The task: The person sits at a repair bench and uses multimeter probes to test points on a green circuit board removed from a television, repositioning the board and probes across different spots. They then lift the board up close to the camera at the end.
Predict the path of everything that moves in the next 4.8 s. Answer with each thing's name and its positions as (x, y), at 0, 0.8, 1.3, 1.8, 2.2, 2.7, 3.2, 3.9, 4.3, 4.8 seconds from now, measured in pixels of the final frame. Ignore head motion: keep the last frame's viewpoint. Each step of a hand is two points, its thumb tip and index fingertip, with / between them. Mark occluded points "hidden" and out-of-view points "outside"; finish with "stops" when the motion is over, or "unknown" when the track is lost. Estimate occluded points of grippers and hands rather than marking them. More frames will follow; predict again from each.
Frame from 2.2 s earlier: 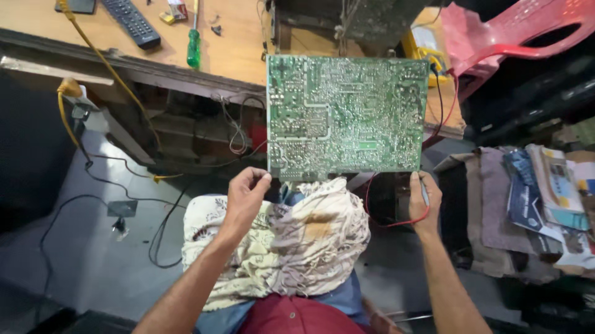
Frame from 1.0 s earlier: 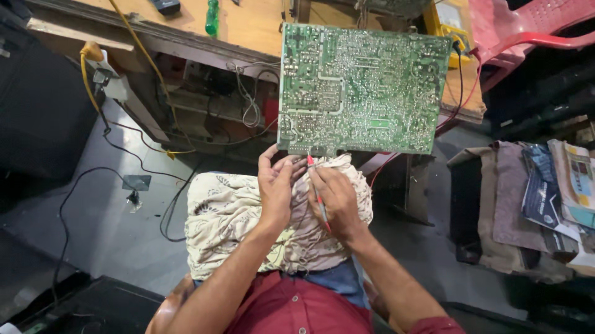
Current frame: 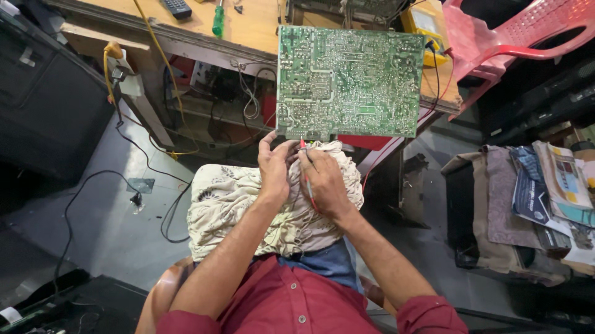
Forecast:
grey and red test probe: (307, 171) (329, 156) (330, 152) (328, 150) (326, 152) (325, 150) (326, 147) (324, 151) (322, 151) (334, 149)
right hand: (303, 172)/(301, 151) (323, 154)/(322, 146) (324, 152)/(321, 144) (323, 152)/(322, 142) (319, 154)/(318, 144) (320, 152)/(318, 142) (320, 149)/(318, 140) (318, 153)/(315, 144) (317, 153)/(314, 144) (335, 149)/(331, 138)

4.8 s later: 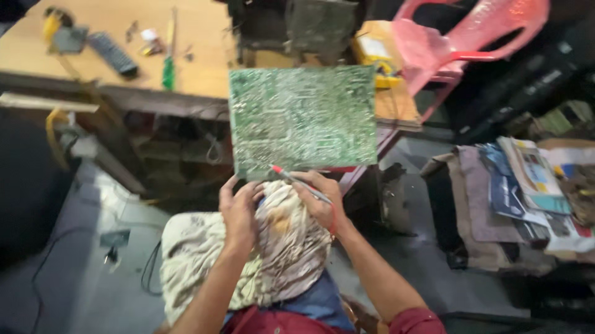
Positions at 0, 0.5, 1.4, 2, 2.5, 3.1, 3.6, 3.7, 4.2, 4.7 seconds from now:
large green circuit board: (304, 120) (294, 132) (296, 137) (290, 138) (292, 136) (296, 133) (290, 131) (289, 132) (285, 132) (282, 132)
grey and red test probe: (302, 184) (419, 57) (406, 47) (401, 52) (396, 58) (457, 95) (395, 153) (392, 149) stops
yellow analog multimeter: (375, 56) (375, 56) (383, 45) (382, 48) stops
left hand: (249, 186)/(240, 174) (239, 195)/(230, 183) (240, 196)/(227, 184) (238, 198)/(226, 185) (237, 196)/(227, 186) (239, 197)/(234, 188) (235, 198)/(231, 189) (233, 198)/(229, 189) (225, 195)/(228, 194) (223, 193)/(227, 194)
right hand: (302, 184)/(297, 173) (392, 54)/(415, 51) (359, 53)/(406, 29) (371, 50)/(397, 33) (384, 47)/(388, 43) (454, 96)/(458, 83) (390, 147)/(395, 141) (385, 142)/(390, 135) (386, 141)/(384, 141) (381, 141)/(380, 139)

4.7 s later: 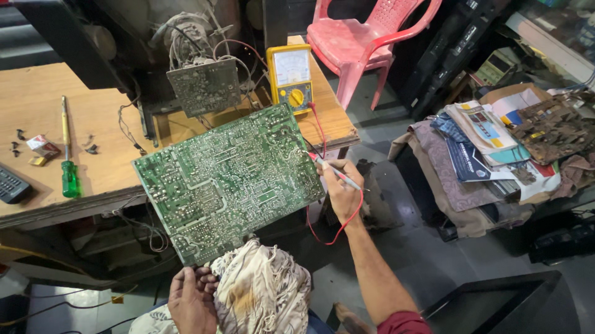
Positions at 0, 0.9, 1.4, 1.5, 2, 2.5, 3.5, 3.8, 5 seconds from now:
grey and red test probe: (336, 172) (333, 169) (334, 168) (334, 168) (333, 163) (331, 162) (342, 192) (342, 188) (340, 186)
right hand: (326, 166)/(325, 164) (323, 165)/(323, 163) (323, 163)/(323, 162) (323, 163)/(323, 162) (322, 159)/(322, 159) (321, 157)/(320, 157) (330, 185)/(329, 180) (327, 182)/(327, 180) (326, 181)/(326, 179)

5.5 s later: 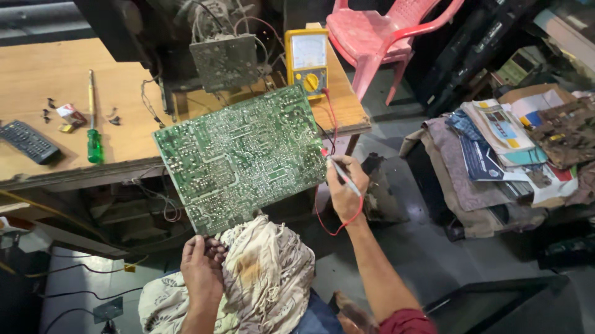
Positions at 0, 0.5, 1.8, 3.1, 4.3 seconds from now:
grey and red test probe: (341, 173) (313, 143) (308, 128) (333, 108) (331, 108)
right hand: (329, 163)/(332, 159) (307, 140)/(310, 129) (301, 130)/(304, 119) (328, 102)/(321, 95) (326, 101)/(319, 96)

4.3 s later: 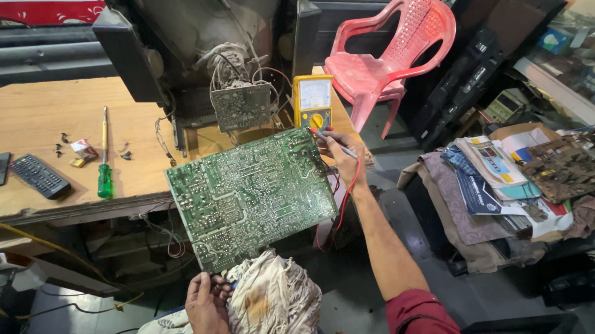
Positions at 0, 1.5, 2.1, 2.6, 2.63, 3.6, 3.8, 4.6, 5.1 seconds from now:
grey and red test probe: (336, 145) (326, 150) (322, 150) (321, 149) (321, 149) (321, 148) (321, 148) (318, 153) (323, 158)
right hand: (331, 138)/(324, 134) (315, 145)/(315, 140) (311, 145)/(312, 138) (310, 145)/(312, 137) (311, 144)/(312, 137) (312, 144)/(314, 138) (312, 143)/(314, 138) (308, 149)/(308, 143) (313, 153)/(315, 147)

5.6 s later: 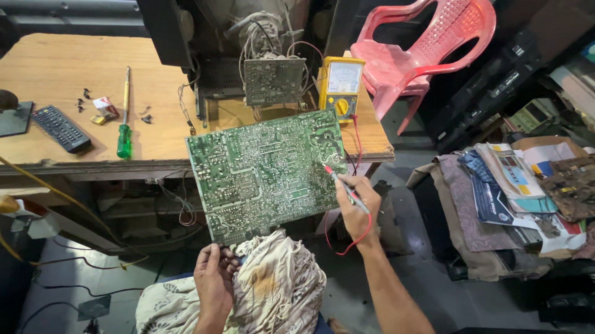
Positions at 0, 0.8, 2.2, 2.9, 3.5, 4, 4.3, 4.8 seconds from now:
grey and red test probe: (347, 190) (328, 182) (325, 165) (322, 164) (320, 165) (324, 170) (330, 167) (329, 165)
right hand: (338, 184)/(341, 176) (321, 181)/(324, 170) (318, 166)/(320, 153) (316, 166)/(318, 152) (313, 168)/(316, 154) (318, 172)/(321, 158) (323, 168)/(326, 155) (322, 167)/(325, 154)

